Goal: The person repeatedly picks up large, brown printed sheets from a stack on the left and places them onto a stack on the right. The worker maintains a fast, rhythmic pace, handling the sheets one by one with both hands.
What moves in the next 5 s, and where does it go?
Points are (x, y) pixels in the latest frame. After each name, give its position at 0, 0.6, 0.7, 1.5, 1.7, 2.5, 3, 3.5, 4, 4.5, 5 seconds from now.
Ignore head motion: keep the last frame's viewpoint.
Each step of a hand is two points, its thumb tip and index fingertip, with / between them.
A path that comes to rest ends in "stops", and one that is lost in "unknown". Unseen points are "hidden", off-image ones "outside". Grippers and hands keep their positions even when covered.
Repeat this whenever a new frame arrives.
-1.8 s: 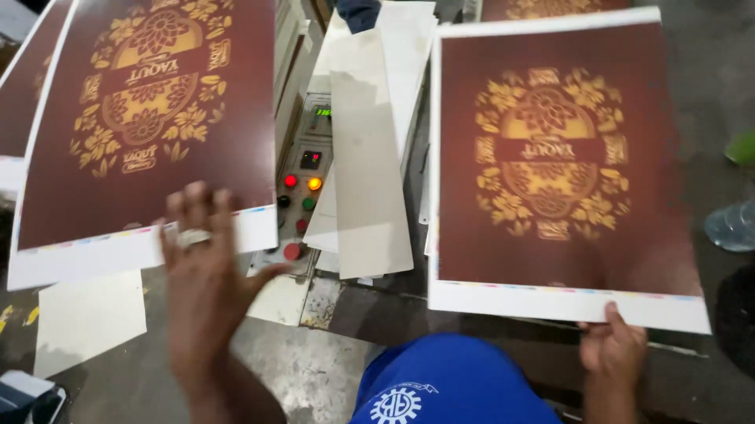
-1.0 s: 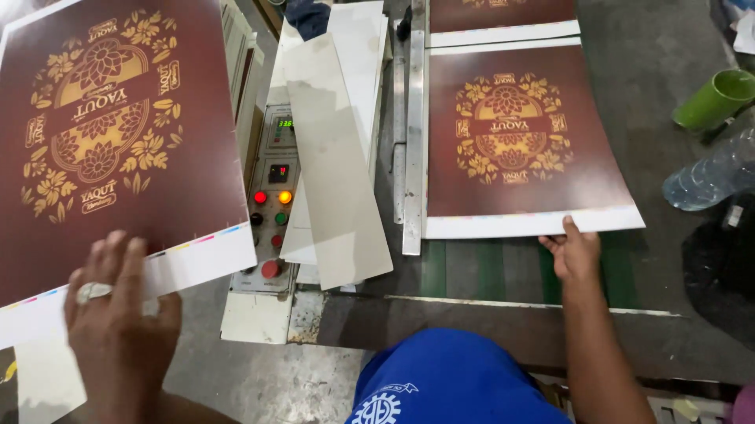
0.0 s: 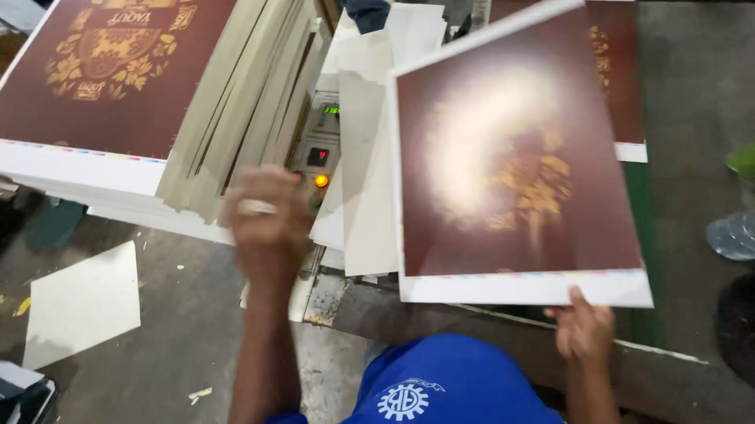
brown printed sheet: (510, 163) (578, 222) (575, 215) (592, 45) (592, 45) (592, 45) (592, 45) (592, 45) hidden hidden hidden
brown printed sheet: (118, 41) (146, 37) (147, 35) (344, 111) (380, 122) (573, 214) (594, 193) (608, 64) stops
brown printed sheet: hidden hidden hidden (189, 58) (189, 58) (141, 42) (157, 27) (278, 99) (474, 141) (583, 207) (610, 196)
left hand: (298, 196)/(280, 179) (158, 178)/(137, 186) (147, 176)/(133, 190) (432, 229)/(423, 240) (500, 253)/(483, 248) (154, 192)/(107, 186) (94, 173)/(85, 189) (334, 212)/(331, 213) (494, 270)/(484, 244) (179, 166)/(138, 171) (89, 166)/(91, 182)
right hand: (573, 289)/(577, 281) (635, 353)/(644, 345) (630, 342)/(640, 334) (481, 275)/(476, 247) (451, 286)/(447, 267) (626, 345)/(630, 338) (611, 309)/(616, 300) (541, 281)/(540, 265) (491, 277)/(490, 277) (617, 342)/(623, 334) (606, 327)/(615, 316)

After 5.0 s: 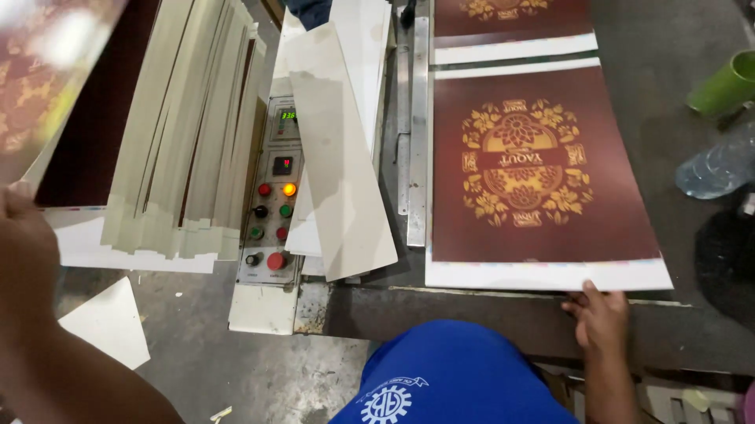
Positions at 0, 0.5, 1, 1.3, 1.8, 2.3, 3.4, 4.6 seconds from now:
brown printed sheet: (528, 167) (532, 27) (532, 27) (532, 27) (532, 27) (532, 27) hidden hidden
brown printed sheet: (30, 71) (121, 137) (320, 134) (441, 140) (542, 188) (519, 147) (493, 23) (493, 23)
brown printed sheet: hidden hidden (38, 76) (38, 76) (51, 69) (33, 76) (462, 159) (519, 136)
brown printed sheet: hidden hidden hidden hidden hidden hidden (12, 78) (30, 84)
left hand: (21, 219)/(30, 234) (274, 224)/(272, 228) (484, 265)/(459, 245) (280, 204)/(274, 194) (102, 234)/(81, 248) (62, 217)/(70, 239) (204, 190)/(196, 188) (54, 239)/(54, 246)
right hand: (586, 283)/(594, 271) (553, 246)/(555, 234) (452, 258)/(448, 252) (535, 261)/(534, 254) (616, 314)/(623, 304) (579, 251)/(583, 243) (546, 271)/(548, 260) (583, 250)/(599, 243)

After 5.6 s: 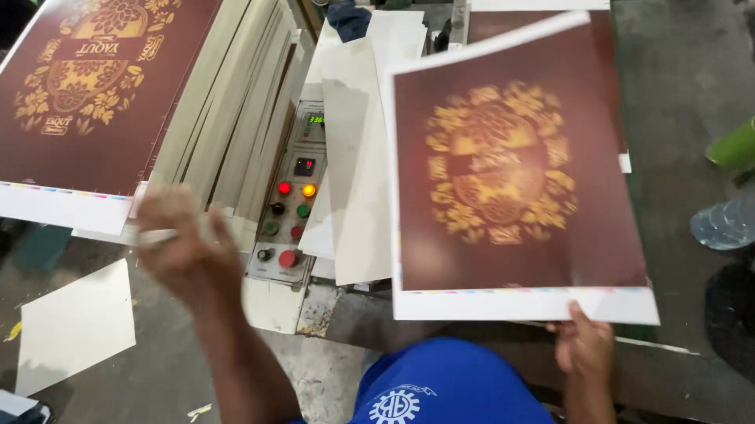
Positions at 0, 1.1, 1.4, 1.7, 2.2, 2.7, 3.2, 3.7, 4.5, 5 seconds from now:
brown printed sheet: (507, 174) (547, 171) (563, 136) (563, 136) (563, 136) (563, 136) (563, 136) hidden hidden hidden
brown printed sheet: (94, 65) (131, 128) (95, 116) (277, 122) (529, 159) (547, 214) (534, 168) (541, 46) stops
brown printed sheet: hidden hidden (205, 105) (205, 105) (164, 107) (202, 109) (207, 107) (362, 119) (531, 201) (564, 198)
brown printed sheet: hidden hidden hidden hidden hidden (96, 72) (96, 72) (96, 72) (89, 64) (95, 49)
left hand: (216, 215)/(177, 194) (198, 228)/(164, 243) (73, 215)/(87, 222) (450, 251)/(443, 236) (291, 268)/(262, 198) (228, 222)/(234, 214) (257, 224)/(258, 212) (435, 265)/(451, 233) (131, 208)/(82, 208) (60, 198)/(59, 217)
right hand: (575, 304)/(576, 297) (598, 285)/(595, 275) (567, 276)/(568, 261) (435, 286)/(436, 241) (610, 299)/(619, 284) (618, 336)/(623, 326) (598, 268)/(597, 263) (476, 283)/(474, 250) (615, 321)/(627, 310) (623, 325)/(632, 317)

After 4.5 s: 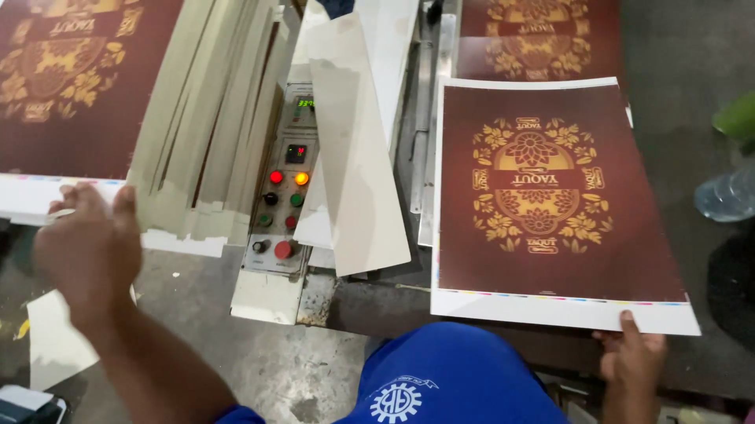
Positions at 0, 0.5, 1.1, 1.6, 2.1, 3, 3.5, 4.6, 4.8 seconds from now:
brown printed sheet: (543, 191) (580, 189) (563, 55) (563, 55) (563, 55) (563, 55) (563, 55) hidden hidden
brown printed sheet: (68, 41) (79, 25) (212, 115) (403, 115) (499, 180) (553, 163) (560, 5) stops
brown printed sheet: hidden hidden hidden (65, 32) (65, 32) (130, 79) (213, 118) (567, 198) (560, 195)
brown printed sheet: hidden hidden hidden hidden hidden hidden (21, 75) (21, 75) (89, 44)
left hand: (126, 194)/(76, 195) (53, 184)/(55, 204) (332, 232)/(329, 229) (509, 281)/(487, 257) (141, 172)/(78, 168) (186, 167)/(180, 188) (347, 240)/(341, 234) (154, 210)/(101, 207) (123, 217)/(106, 209)
right hand: (624, 312)/(637, 301) (632, 316)/(641, 307) (585, 270)/(593, 257) (486, 270)/(482, 259) (581, 295)/(583, 285) (603, 275)/(605, 270) (547, 260)/(549, 244) (618, 327)/(627, 319) (614, 323)/(624, 312)

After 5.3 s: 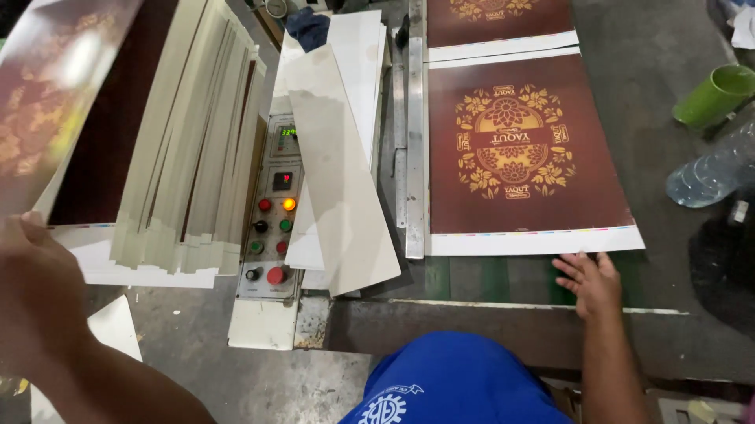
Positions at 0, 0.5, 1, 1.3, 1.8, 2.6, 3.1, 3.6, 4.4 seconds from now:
brown printed sheet: (517, 147) (474, 41) (474, 41) (474, 41) (474, 41) (474, 41) hidden hidden hidden
brown printed sheet: (41, 106) (247, 153) (386, 159) (494, 178) (538, 191) (468, 96) stops
brown printed sheet: hidden (11, 112) (11, 112) (11, 112) (60, 85) (215, 156) (424, 165) (518, 187) (520, 138)
brown printed sheet: hidden hidden hidden hidden hidden outside outside outside (142, 129)
left hand: (34, 247)/(35, 256) (422, 227)/(411, 243) (289, 209)/(293, 208) (116, 215)/(63, 226) (41, 229)/(41, 243) (373, 248)/(370, 248) (371, 229)/(369, 202) (131, 240)/(78, 236) (190, 233)/(199, 240)
right hand: (580, 253)/(586, 246) (444, 274)/(438, 243) (521, 260)/(520, 249) (586, 296)/(591, 287) (614, 311)/(624, 302) (494, 262)/(494, 240) (524, 272)/(520, 265) (603, 298)/(603, 290) (578, 240)/(578, 232)

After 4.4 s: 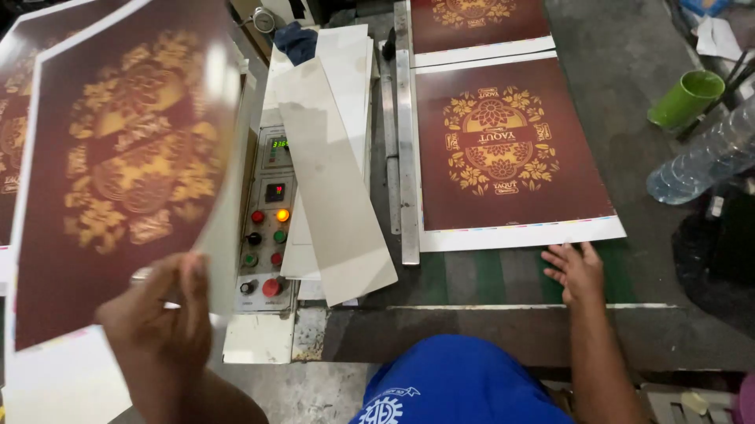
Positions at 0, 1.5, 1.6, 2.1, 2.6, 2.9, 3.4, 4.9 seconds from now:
brown printed sheet: (505, 146) (488, 40) (488, 40) (488, 40) hidden hidden hidden hidden
brown printed sheet: (139, 147) (529, 199) (527, 196) (517, 149) (500, 96) (500, 96) (500, 96) hidden
brown printed sheet: (17, 124) (51, 122) (56, 126) (64, 122) (205, 132) (312, 137) (494, 177) (497, 99)
brown printed sheet: hidden hidden hidden hidden (48, 136) (48, 136) (22, 143) (361, 143)
left hand: (186, 249)/(195, 256) (99, 266)/(79, 274) (94, 261)/(75, 268) (41, 261)/(33, 279) (327, 218)/(321, 223) (489, 281)/(472, 243) (157, 251)/(52, 256) (457, 297)/(451, 263)
right hand: (566, 242)/(565, 234) (602, 317)/(603, 315) (598, 312)/(601, 306) (561, 256)/(563, 250) (468, 262)/(463, 241) (442, 279)/(442, 265) (581, 288)/(583, 284) (471, 262)/(460, 249)

